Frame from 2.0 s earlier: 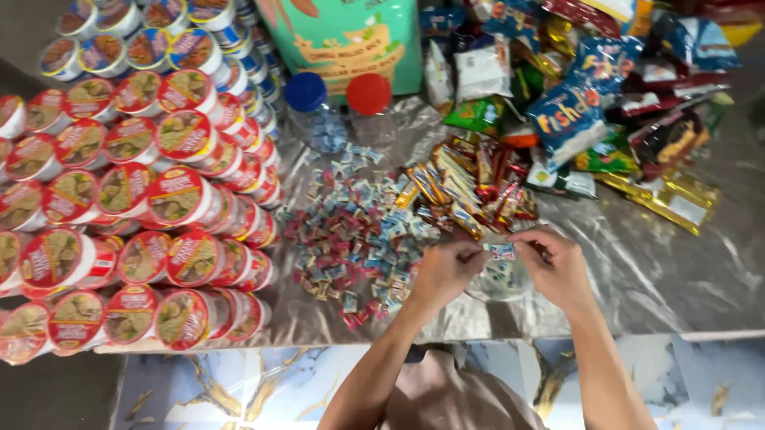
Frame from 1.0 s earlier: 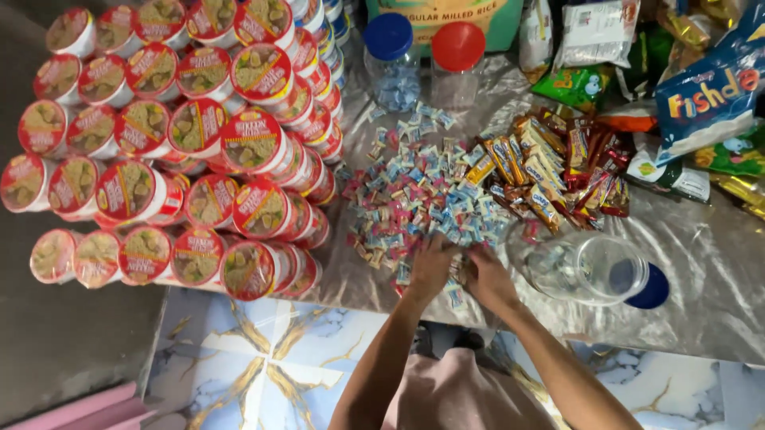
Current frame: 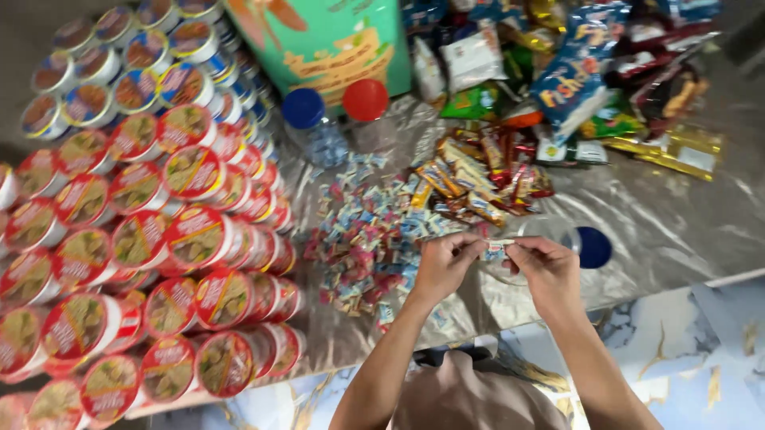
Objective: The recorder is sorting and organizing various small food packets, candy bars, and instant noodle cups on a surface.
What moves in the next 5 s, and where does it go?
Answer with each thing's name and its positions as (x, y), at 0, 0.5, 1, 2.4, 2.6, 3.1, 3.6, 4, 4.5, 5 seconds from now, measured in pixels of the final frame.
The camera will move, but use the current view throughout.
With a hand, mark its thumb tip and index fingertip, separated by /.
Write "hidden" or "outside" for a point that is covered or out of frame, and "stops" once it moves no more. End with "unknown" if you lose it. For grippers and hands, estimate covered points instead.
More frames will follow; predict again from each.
small white and blue wrapped candy: (495, 248) (549, 242) hidden hidden hidden hidden hidden hidden hidden hidden
small white and blue wrapped candy: hidden hidden hidden (414, 278) (473, 264) (560, 242) hidden hidden hidden hidden
small white and blue wrapped candy: hidden hidden hidden hidden hidden hidden hidden hidden (406, 253) (426, 238)
left hand: (483, 247)/(483, 246) (538, 240)/(537, 235) (422, 261)/(420, 250) (402, 277)/(405, 275) (456, 261)/(458, 258) (550, 237)/(550, 233) (425, 241)/(424, 233) (406, 265)/(403, 246) (400, 251)/(402, 247) (415, 235)/(417, 239)
right hand: (511, 250)/(508, 244) (560, 245)/(556, 240) (491, 254)/(488, 249) (428, 273)/(425, 280) (486, 262)/(481, 268) (571, 243)/(563, 244) (466, 251)/(462, 243) (413, 259)/(409, 243) (416, 254)/(414, 246) (437, 236)/(436, 241)

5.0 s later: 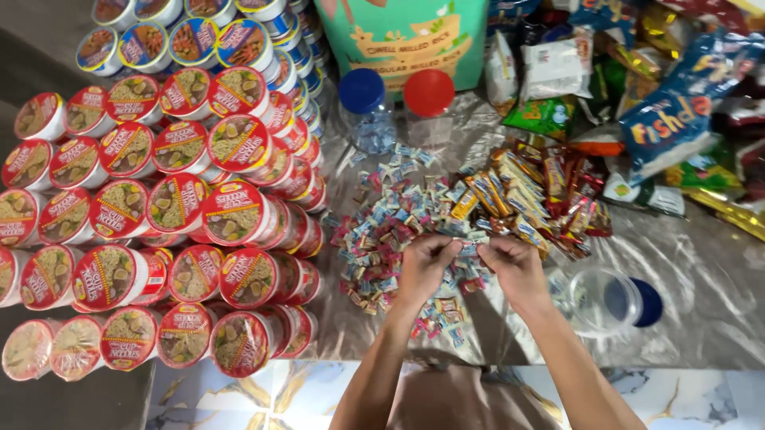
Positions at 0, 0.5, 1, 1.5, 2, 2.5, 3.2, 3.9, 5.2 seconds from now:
small white and blue wrapped candy: (470, 248) (589, 276) hidden hidden hidden hidden hidden hidden hidden
small white and blue wrapped candy: hidden hidden hidden (442, 326) (456, 318) (578, 304) hidden hidden hidden
small white and blue wrapped candy: hidden hidden hidden hidden hidden hidden hidden (429, 309) (610, 287)
left hand: (460, 244)/(460, 248) (575, 278)/(571, 274) (519, 274)/(522, 261) (435, 331)/(438, 319) (446, 318)/(446, 310) (565, 296)/(567, 290) (472, 266)/(478, 256) (423, 316)/(430, 300) (609, 300)/(618, 285)
right hand: (482, 249)/(479, 253) (602, 284)/(593, 282) (614, 300)/(612, 295) (448, 336)/(461, 326) (456, 329)/(465, 314) (591, 314)/(583, 300) (565, 297)/(563, 285) (435, 315)/(432, 303) (614, 304)/(613, 291)

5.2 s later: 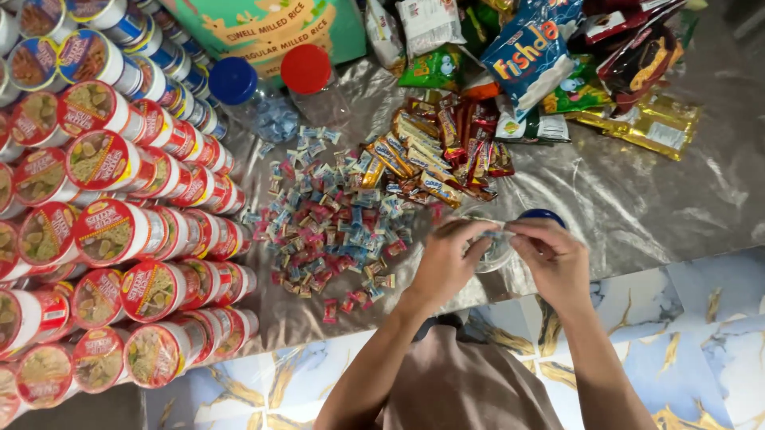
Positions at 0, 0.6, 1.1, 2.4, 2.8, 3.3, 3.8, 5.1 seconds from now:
left hand: (491, 240)/(497, 224) (375, 246)/(371, 235) (381, 253)/(373, 233) (424, 231)/(427, 230) (475, 246)/(471, 221) (493, 270)/(475, 217) (359, 274)/(360, 258) (473, 232)/(473, 232)
right hand: (513, 242)/(510, 229) (396, 249)/(392, 244) (393, 246)/(392, 244) (455, 239)/(447, 236) (508, 243)/(516, 228) (532, 231)/(534, 220) (384, 269)/(386, 260) (514, 233)/(509, 221)

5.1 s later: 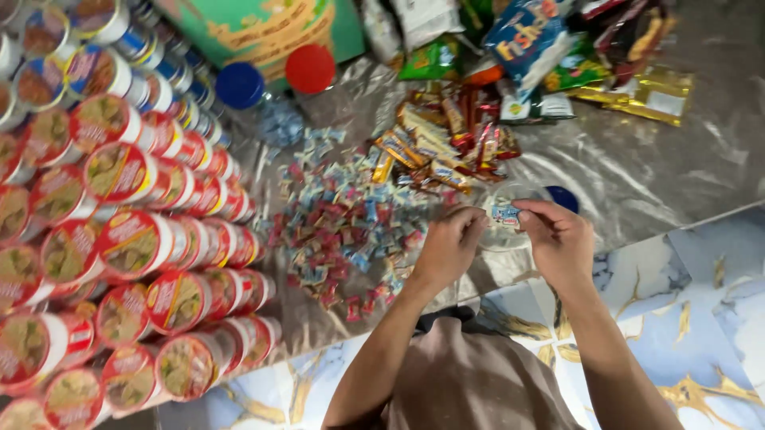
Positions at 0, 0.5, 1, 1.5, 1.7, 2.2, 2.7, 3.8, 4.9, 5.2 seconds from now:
small white and blue wrapped candy: hidden hidden hidden (369, 270) (369, 265) (478, 228) (546, 211) hidden hidden hidden
left hand: (485, 219)/(483, 219) (508, 218)/(509, 200) (371, 266)/(353, 250) (373, 277)/(365, 266) (368, 272)/(360, 264) (457, 229)/(462, 219) (528, 207)/(539, 196) (384, 227)/(375, 209) (532, 205)/(527, 196) (424, 189)/(422, 180)
right hand: (523, 215)/(517, 204) (565, 208)/(557, 199) (380, 256)/(373, 249) (376, 269)/(374, 259) (377, 267)/(382, 258) (496, 226)/(496, 222) (571, 212)/(567, 206) (399, 220)/(397, 209) (565, 202)/(564, 198) (466, 203)/(465, 197)

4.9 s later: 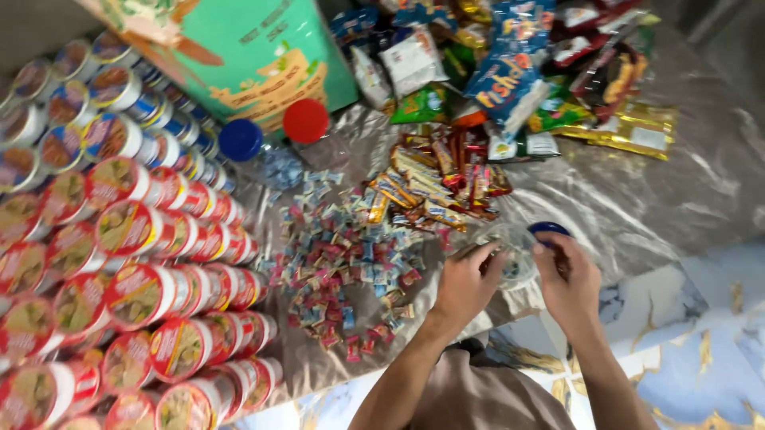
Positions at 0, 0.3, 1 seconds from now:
left hand: (505, 254)/(500, 244) (404, 237)/(403, 228) (368, 249)/(364, 248)
right hand: (538, 248)/(538, 244) (442, 252)/(441, 246) (387, 256)/(399, 250)

